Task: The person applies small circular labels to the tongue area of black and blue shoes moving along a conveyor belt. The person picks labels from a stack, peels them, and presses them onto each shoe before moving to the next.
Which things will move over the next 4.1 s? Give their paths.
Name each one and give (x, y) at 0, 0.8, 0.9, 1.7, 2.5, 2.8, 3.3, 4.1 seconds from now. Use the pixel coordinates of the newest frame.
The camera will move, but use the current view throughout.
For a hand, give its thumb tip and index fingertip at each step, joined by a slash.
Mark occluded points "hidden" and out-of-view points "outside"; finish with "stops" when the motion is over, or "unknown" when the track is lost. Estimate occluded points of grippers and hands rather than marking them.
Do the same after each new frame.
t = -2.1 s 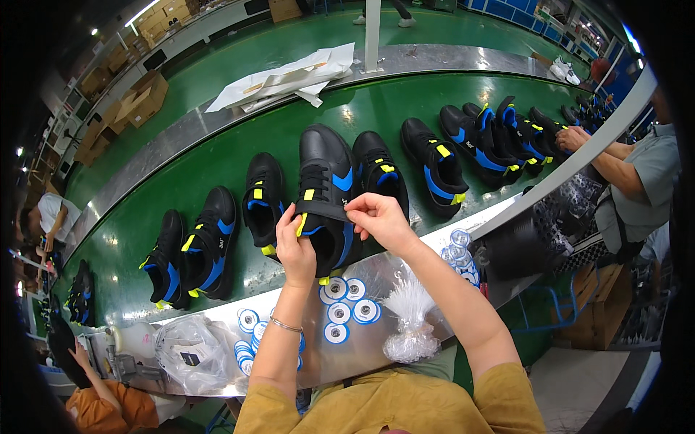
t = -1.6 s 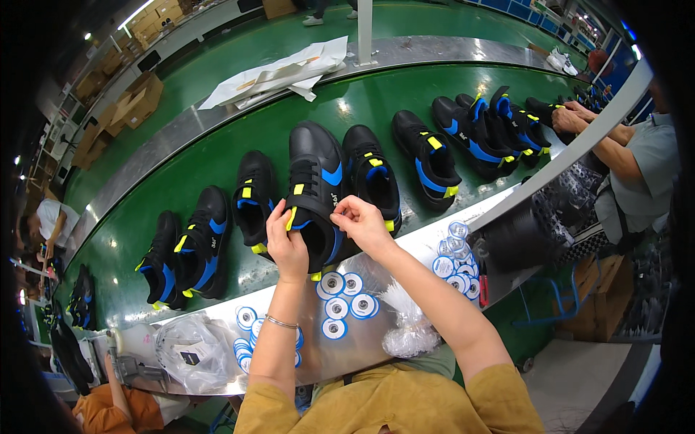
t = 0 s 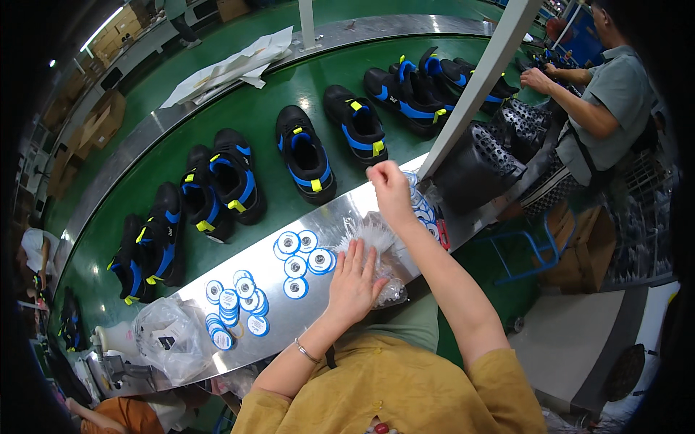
black and blue shoe: (305, 154) (305, 154) (305, 154) (305, 154) (305, 154) (305, 154) (305, 154) (279, 159)
round blue and white tag: (295, 288) hidden hidden (322, 250) (323, 244) (327, 252) hidden hidden
clear plastic tag fastener: (369, 180) (355, 211) (354, 212) (329, 241) (324, 238) (324, 245) (311, 216) (298, 205)
left hand: (385, 280)/(372, 249) (327, 261)/(318, 248) (327, 260)/(318, 248) (324, 249)/(321, 254) (321, 249)/(321, 245) (326, 251)/(323, 248) (300, 223)/(300, 223) (293, 207)/(290, 207)
right hand: (370, 171)/(372, 174) (362, 213)/(361, 213) (361, 216)/(360, 216) (333, 240)/(336, 239) (330, 237)/(324, 237) (329, 239)/(326, 238) (323, 222)/(325, 223) (307, 203)/(309, 202)

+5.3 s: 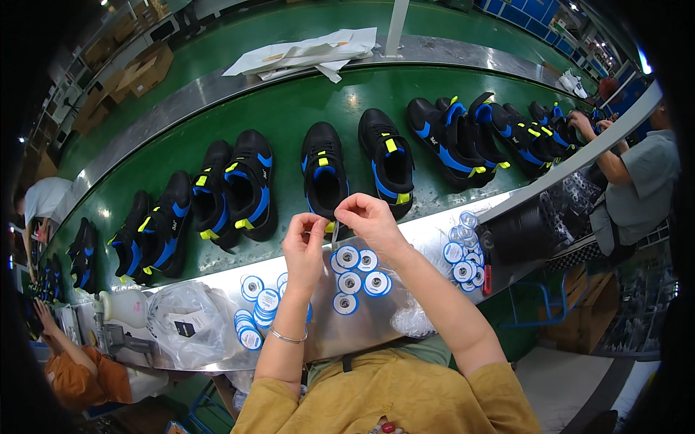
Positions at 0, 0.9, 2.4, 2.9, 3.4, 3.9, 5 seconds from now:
round blue and white tag: hidden hidden hidden hidden hidden (398, 273) (428, 266)
clear plastic tag fastener: hidden hidden (426, 252) (502, 210) (457, 242) (427, 260) (429, 261)
left hand: (322, 221)/(323, 219) (318, 229)/(314, 207) (441, 303)/(442, 277) (446, 300)/(448, 276) (398, 279)/(389, 265) (397, 271)/(394, 269) (427, 269)/(427, 266)
right hand: (337, 213)/(338, 213) (324, 225)/(329, 225) (433, 248)/(435, 248) (508, 205)/(504, 205) (461, 243)/(458, 242) (430, 262)/(429, 262) (437, 261)/(433, 256)

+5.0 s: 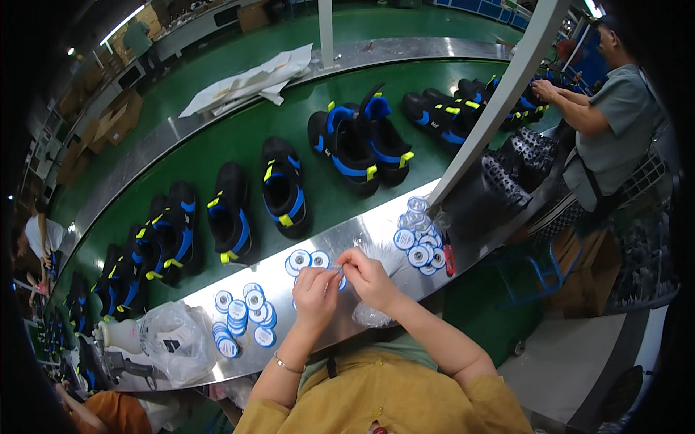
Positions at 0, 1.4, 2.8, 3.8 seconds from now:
black and blue shoe: (343, 150) (337, 157) (332, 154) (327, 153)
round blue and white tag: (338, 271) hidden (354, 195) (346, 203)
clear plastic tag fastener: (338, 266) (356, 192) (345, 184) (338, 192)
left hand: (338, 274)/(335, 271) (340, 197)/(340, 190) (338, 187)/(341, 182) (338, 196)/(334, 176)
right hand: (346, 265)/(342, 260) (371, 192)/(370, 191) (353, 181)/(353, 181) (340, 195)/(343, 194)

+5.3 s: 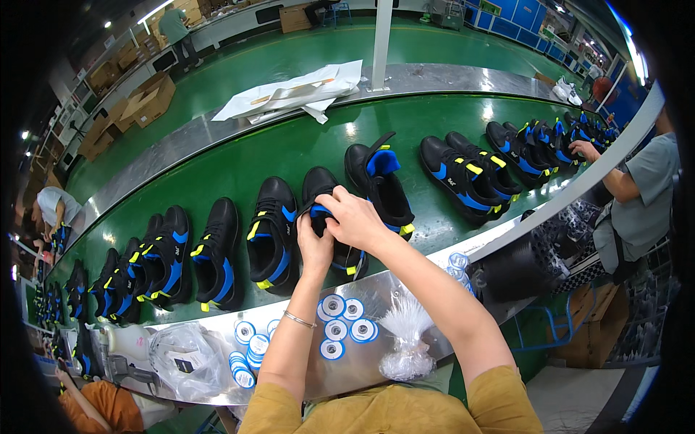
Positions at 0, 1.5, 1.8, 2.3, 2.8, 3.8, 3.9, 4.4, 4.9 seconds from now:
black and blue shoe: (330, 220) (343, 213) (339, 213) (335, 216) (315, 217) (299, 220) stops
black and blue shoe: (380, 190) (380, 190) (380, 190) (380, 190) (368, 207) (365, 215) (364, 215) (359, 218) (353, 219)
round blue and white tag: (358, 268) (368, 293) (366, 292) (363, 288) (318, 267) hidden hidden (281, 292) (281, 292)
left hand: (330, 225)/(313, 206) (352, 246)/(321, 213) (350, 247)/(327, 214) (341, 243)/(330, 219) (299, 216)/(286, 204) (348, 212)/(338, 188) (343, 214)/(332, 188) (344, 220)/(345, 212) (339, 224)/(331, 212)
right hand: (332, 215)/(324, 204) (372, 227)/(354, 208) (368, 231)/(352, 211) (364, 230)/(348, 211) (370, 243)/(368, 233) (365, 205)/(357, 196) (372, 207)/(362, 204) (370, 208)/(358, 204) (345, 221)/(343, 214)

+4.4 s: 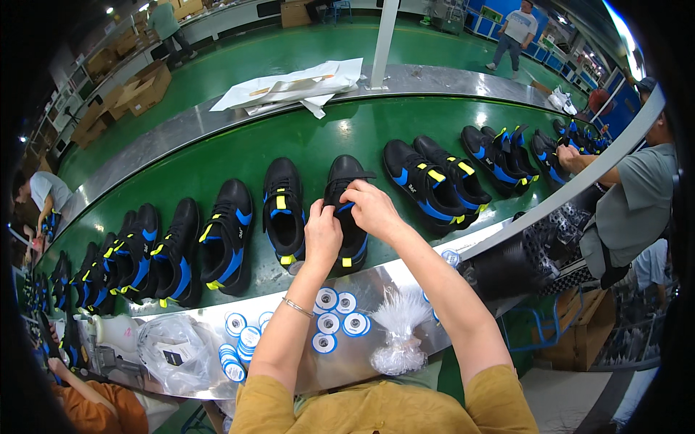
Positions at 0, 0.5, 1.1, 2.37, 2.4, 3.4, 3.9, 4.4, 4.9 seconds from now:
black and blue shoe: (346, 213) (341, 214) (340, 212) (318, 212) (317, 212) (315, 228) stops
left hand: (331, 216)/(332, 208) (325, 220)/(318, 208) (333, 214)/(337, 202) (290, 239)/(290, 228) (290, 239)/(289, 228) outside unknown
right hand: (358, 204)/(345, 200) (332, 216)/(330, 210) (368, 197)/(375, 187) (332, 226)/(333, 224) (331, 227)/(332, 225) (410, 262)/(411, 264) (465, 291)/(464, 293) (421, 278)/(427, 279) (429, 274)/(430, 276)

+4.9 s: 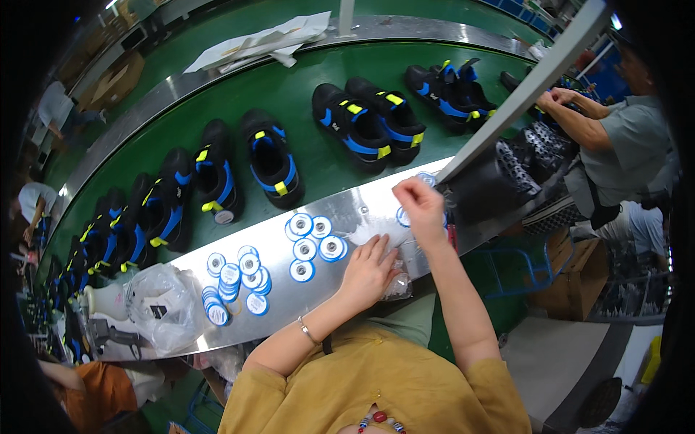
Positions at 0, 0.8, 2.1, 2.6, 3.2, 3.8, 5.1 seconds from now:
round blue and white tag: (320, 227) (334, 218) (353, 207) (369, 209) (374, 207) (383, 207) (391, 148)
clear plastic tag fastener: (392, 194) (382, 215) (376, 209) (375, 206) (383, 205) (381, 203) (368, 161)
left hand: (395, 271)/(395, 250) (336, 215)/(329, 199) (350, 205)/(341, 214) (345, 231)/(339, 228) (365, 207)/(363, 208) (372, 205)/(375, 205) (361, 159)/(362, 160)
right hand: (395, 192)/(396, 194) (386, 214)/(386, 213) (377, 211)/(376, 211) (375, 206)/(375, 209) (389, 211)/(388, 210) (390, 207)/(388, 205) (381, 166)/(379, 162)

